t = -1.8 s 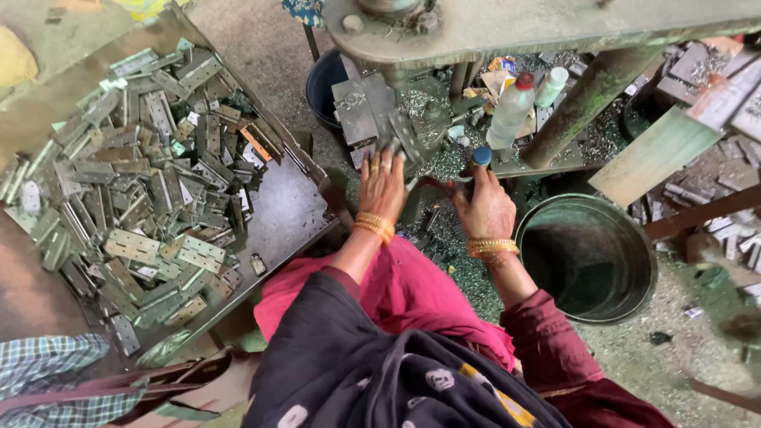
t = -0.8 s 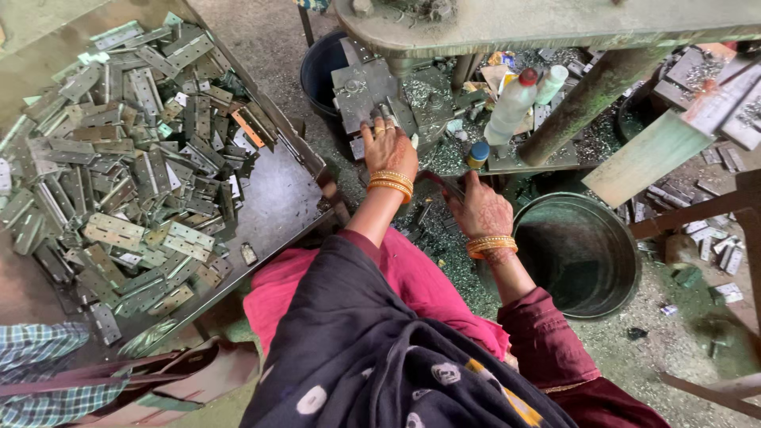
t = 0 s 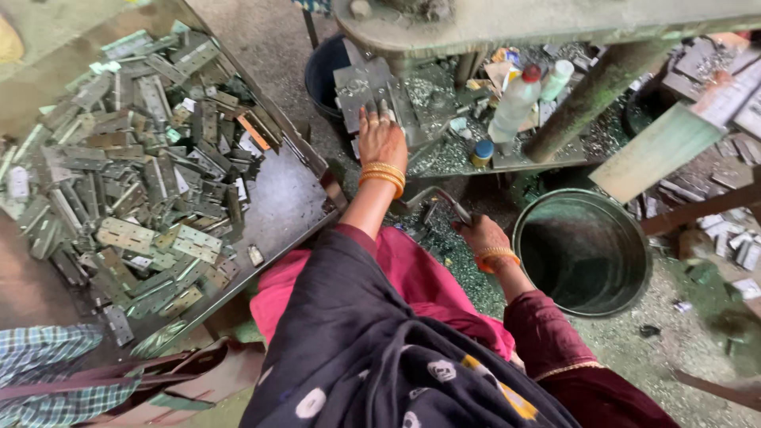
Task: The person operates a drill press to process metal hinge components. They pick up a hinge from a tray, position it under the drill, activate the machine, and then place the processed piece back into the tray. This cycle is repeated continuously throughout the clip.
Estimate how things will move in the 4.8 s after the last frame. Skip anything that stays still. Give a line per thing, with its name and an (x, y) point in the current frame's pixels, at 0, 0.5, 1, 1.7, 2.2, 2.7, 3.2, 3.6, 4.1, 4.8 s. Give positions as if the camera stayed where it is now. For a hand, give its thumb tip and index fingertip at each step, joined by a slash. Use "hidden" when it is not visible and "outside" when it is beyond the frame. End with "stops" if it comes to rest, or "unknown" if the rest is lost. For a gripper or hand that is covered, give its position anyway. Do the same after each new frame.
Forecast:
drill press feed lever: (457, 206) (455, 207) (454, 209) (419, 177) (423, 178) (420, 174) (435, 191) (436, 190) (445, 197) (445, 212)
steel hinge: (384, 105) (379, 97) (376, 88) (380, 94) (380, 94) (380, 94) (380, 94) hidden hidden hidden
steel hinge: hidden hidden hidden hidden (294, 162) (303, 203) (394, 131) (379, 112) (382, 110) (372, 104)
left hand: (393, 131)/(386, 121) (388, 130)/(383, 124) (385, 109)/(379, 100) (287, 199)/(278, 183) (293, 171)/(290, 174) (303, 205)/(298, 199) (390, 142)/(383, 122) (412, 149)/(392, 141) (404, 139)/(389, 130) (388, 137)/(381, 131)
right hand: (451, 226)/(465, 228) (450, 229)/(464, 230) (450, 223)/(462, 222) (441, 175)/(455, 169) (444, 175)/(467, 178) (434, 176)/(453, 166) (443, 193)/(459, 183) (448, 203)/(468, 189) (454, 219)/(473, 223) (442, 233)/(458, 234)

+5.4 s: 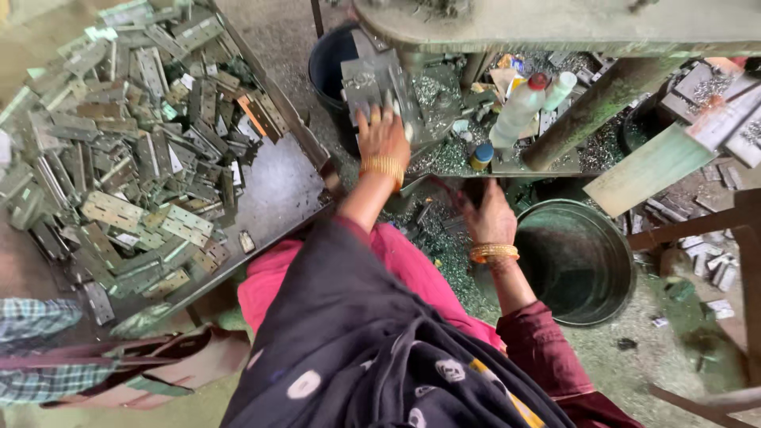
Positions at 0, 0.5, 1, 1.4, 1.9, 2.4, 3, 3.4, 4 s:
drill press feed lever: (449, 189) (456, 182) (448, 177) (457, 195) (456, 204) (454, 200) (451, 189) (456, 201) (456, 197)
steel hinge: (392, 95) (414, 105) (396, 104) (396, 105) (394, 114) (393, 104) (391, 100) (390, 94) (388, 93)
left hand: (398, 128)/(391, 118) (428, 118)/(425, 110) (409, 125)/(401, 114) (417, 127)/(401, 117) (420, 135)/(401, 126) (405, 127)/(397, 118) (404, 127)/(398, 119) (402, 124)/(395, 114) (398, 120)/(392, 114)
right hand: (461, 195)/(487, 178) (461, 174)/(480, 165) (457, 187)/(480, 170) (456, 208)/(469, 207) (457, 222)/(471, 221) (453, 215)/(467, 213) (453, 204)/(472, 206) (455, 218)/(470, 217) (454, 212)/(470, 213)

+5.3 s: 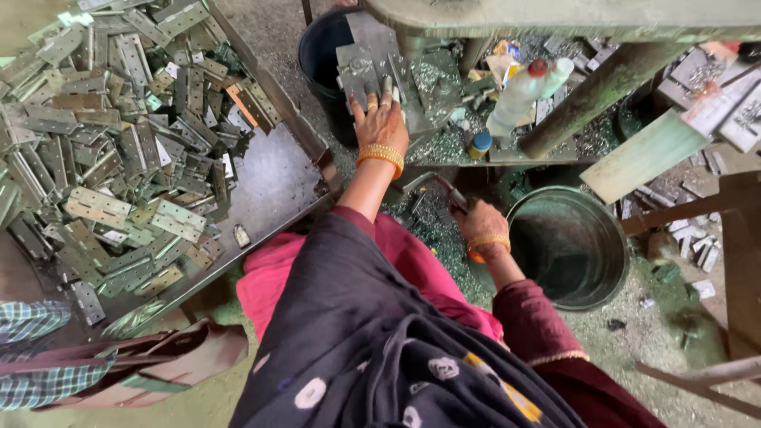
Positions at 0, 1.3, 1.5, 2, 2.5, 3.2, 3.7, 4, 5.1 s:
drill press feed lever: (453, 193) (452, 189) (452, 188) (449, 192) (447, 195) (432, 160) (436, 146) (445, 145) (443, 160)
steel hinge: (385, 81) (385, 74) (386, 79) (380, 72) (377, 62) (398, 66) stops
bunch of steel hinges: hidden hidden hidden hidden hidden (179, 145) (178, 132) (175, 150) (265, 177)
left hand: (397, 109)/(389, 100) (399, 107)/(392, 99) (397, 115)/(390, 104) (395, 114)/(391, 101) (394, 93)/(387, 79) (287, 209)/(266, 193) (212, 134)/(197, 124) (204, 161)/(194, 155) (293, 196)/(301, 184)
right hand: (450, 210)/(467, 210) (450, 206)/(465, 205) (452, 203)/(466, 206) (446, 210)/(461, 212) (448, 212)/(463, 211) (463, 156)/(475, 162) (477, 148)/(486, 150) (489, 140)/(498, 145) (470, 172)/(479, 178)

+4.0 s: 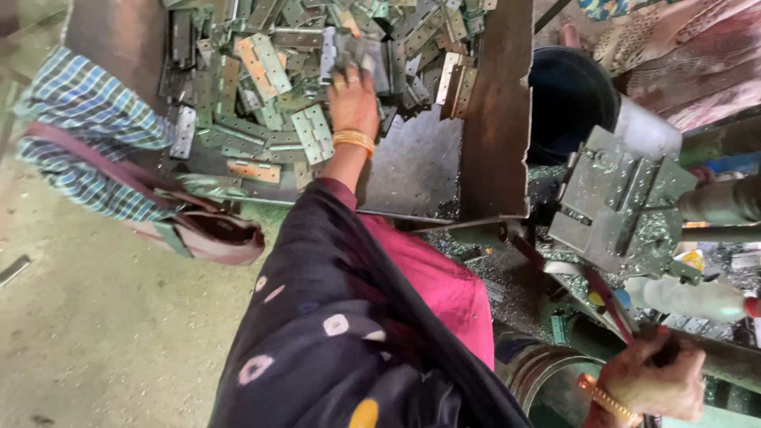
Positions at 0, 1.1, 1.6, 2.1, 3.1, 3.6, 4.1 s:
drill press feed lever: (601, 289) (598, 311) (599, 316) (600, 319) (581, 312) (546, 324) (544, 313)
bunch of steel hinges: (357, 57) (412, 160) stops
steel hinge: hidden (424, 166) (425, 185) (425, 188) (597, 235) (605, 215) (609, 197)
left hand: (365, 84)/(362, 70) (411, 186)/(426, 181) (404, 211)/(427, 190) (409, 202)/(412, 183) (586, 267)/(596, 244) (593, 254)/(585, 224) (588, 230)/(587, 208)
right hand: (658, 336)/(656, 343) (613, 346)/(614, 358) (615, 346)/(615, 356) (615, 348)/(615, 357) (577, 350)/(592, 346) (531, 339)/(537, 347) (532, 331)/(532, 336)

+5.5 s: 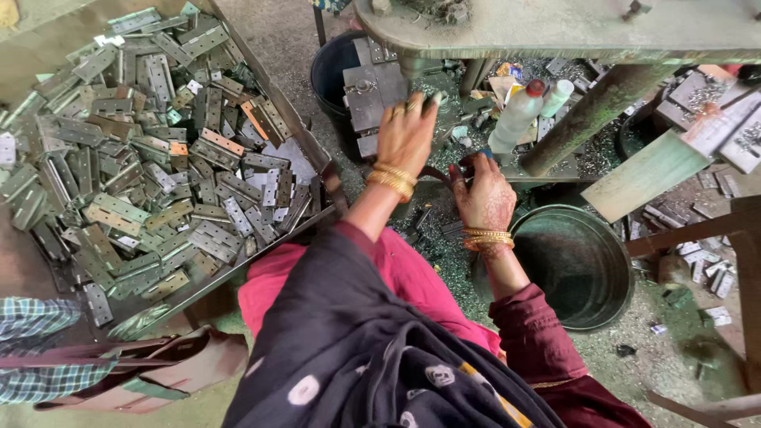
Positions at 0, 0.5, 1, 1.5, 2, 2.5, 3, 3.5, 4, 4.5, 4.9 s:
drill press feed lever: (442, 177) (441, 180) (452, 205) (450, 206) (450, 196) (447, 200) (454, 210) (440, 191) (442, 186) (443, 179) (448, 190)
steel hinge: (422, 107) (410, 132) (398, 113) (393, 106) (393, 104) (385, 103) (394, 88) stops
left hand: (419, 124)/(430, 104) (412, 153)/(408, 139) (420, 135)/(398, 119) (407, 132)/(400, 123) (400, 129)/(395, 130) (397, 129)/(392, 118) (405, 122)/(403, 112) (292, 219)/(289, 202) (268, 194)/(272, 197) (279, 185)/(277, 185) (292, 185)/(279, 185)
right hand: (451, 165)/(467, 163) (447, 189)/(465, 175) (453, 223)/(467, 226) (451, 222)/(466, 221) (455, 212)/(470, 214) (455, 216)/(469, 216) (455, 229)/(468, 225) (460, 178)/(472, 173) (464, 181)/(484, 185) (465, 177)/(486, 184) (471, 194)/(490, 185)

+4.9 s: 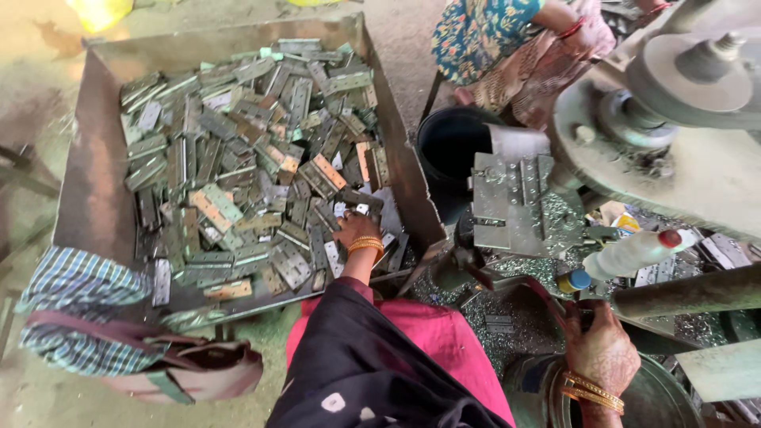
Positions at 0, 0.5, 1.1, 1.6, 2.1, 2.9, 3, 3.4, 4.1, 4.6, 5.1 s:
drill press feed lever: (541, 292) (543, 300) (549, 307) (551, 300) (531, 303) (525, 296) (523, 307) (523, 307) (537, 301) (537, 299) (530, 308)
steel hinge: hidden hidden (389, 264) (522, 224) (509, 196) (497, 180) (501, 179) (503, 175) (539, 212) (512, 219) (507, 207)
left hand: (367, 221)/(354, 216) (352, 221)/(338, 213) (381, 261)/(382, 269) (530, 255)/(535, 239) (514, 227)/(503, 216) (503, 211)/(495, 202) (508, 205)/(499, 194) (507, 204)/(500, 193) (535, 226)/(546, 214) (524, 249)/(506, 231) (525, 234)/(504, 220)
right hand: (568, 307)/(590, 305) (567, 312)/(583, 308) (569, 322)/(585, 313) (566, 316)/(579, 308) (536, 322)/(553, 321) (527, 320)/(540, 328) (522, 329)/(534, 333) (528, 328)/(536, 331) (549, 318)/(564, 306) (540, 320)/(556, 310) (535, 325)/(545, 327)

